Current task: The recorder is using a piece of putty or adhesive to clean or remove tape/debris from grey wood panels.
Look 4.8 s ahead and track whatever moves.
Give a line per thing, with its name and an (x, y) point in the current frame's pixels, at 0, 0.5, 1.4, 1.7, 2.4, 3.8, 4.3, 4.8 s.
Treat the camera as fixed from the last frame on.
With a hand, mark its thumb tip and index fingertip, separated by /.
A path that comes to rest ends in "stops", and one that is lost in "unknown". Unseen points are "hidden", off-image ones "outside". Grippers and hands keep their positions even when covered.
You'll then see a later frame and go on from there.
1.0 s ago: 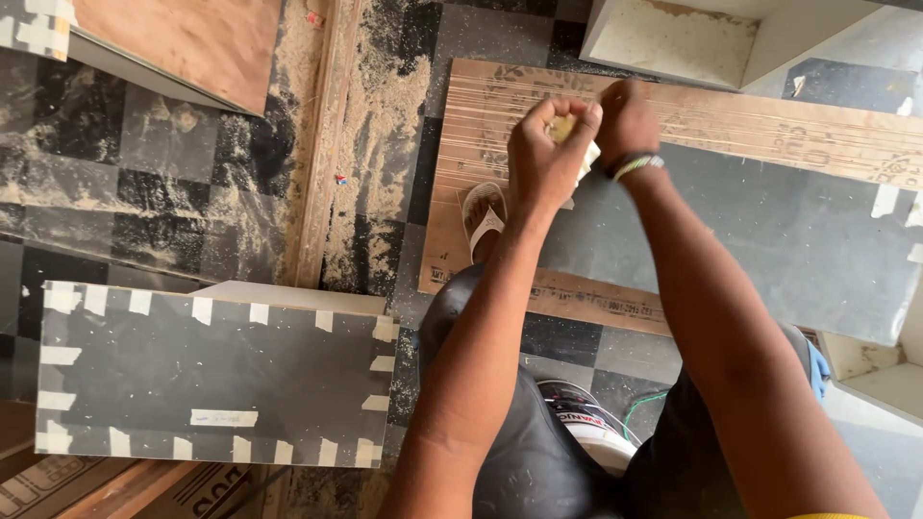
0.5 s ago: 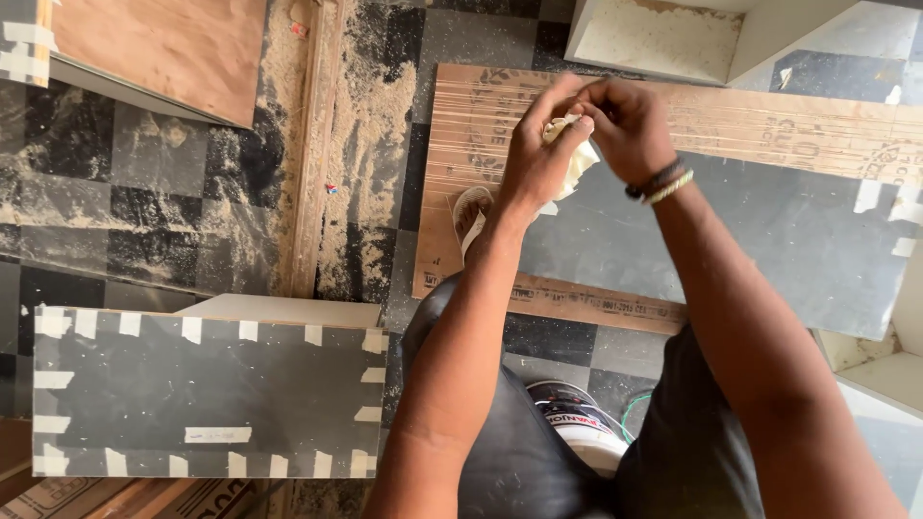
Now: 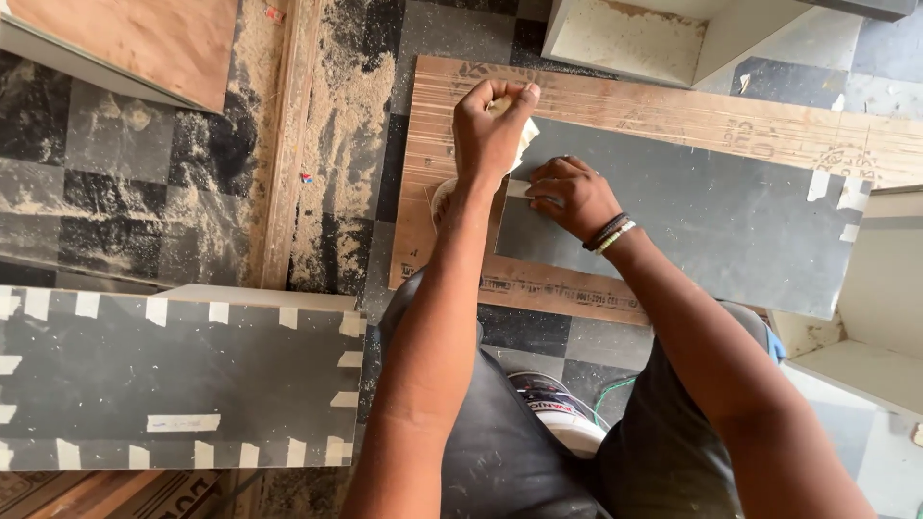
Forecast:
crumpled wad of masking tape: (515, 127) (523, 128) hidden hidden (468, 185) (483, 201) (449, 186) (611, 253)
grey drawer panel with tape at one corner: (681, 216) (681, 216) (681, 216) (681, 216) (681, 216) (676, 227) (628, 221) (657, 236)
left hand: (534, 85)/(524, 101) (542, 101)/(537, 107) (506, 187)/(496, 183) (521, 191)/(507, 188) (457, 170)/(455, 177) (494, 175)/(492, 181) (455, 168)/(448, 157) (610, 235)/(614, 243)
right hand: (536, 204)/(532, 193) (537, 191)/(535, 185) (749, 293)/(748, 271) (820, 281)/(817, 258) (802, 256)/(797, 239) (797, 213)/(807, 236) (734, 241)/(746, 245) (772, 239)/(777, 231)

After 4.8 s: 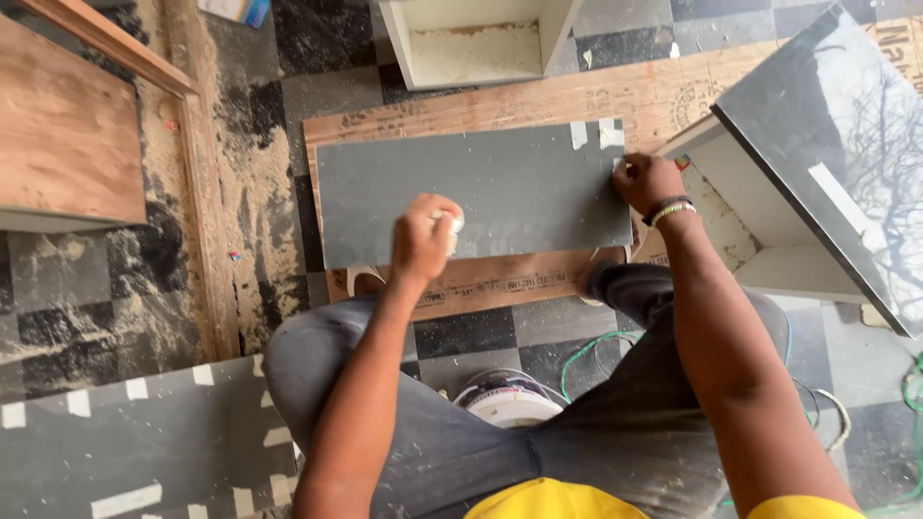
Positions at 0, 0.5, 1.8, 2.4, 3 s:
crumpled wad of masking tape: (451, 226) (475, 210) (470, 234) stops
short masking tape strip: (619, 164) (623, 154) (641, 167) hidden hidden
left hand: (443, 211)/(452, 217) (484, 196)/(482, 204) (467, 222)/(469, 226) stops
right hand: (617, 170)/(623, 162) (624, 161)/(626, 166) (629, 163)/(627, 172) (626, 153)/(623, 166) (628, 156)/(625, 166)

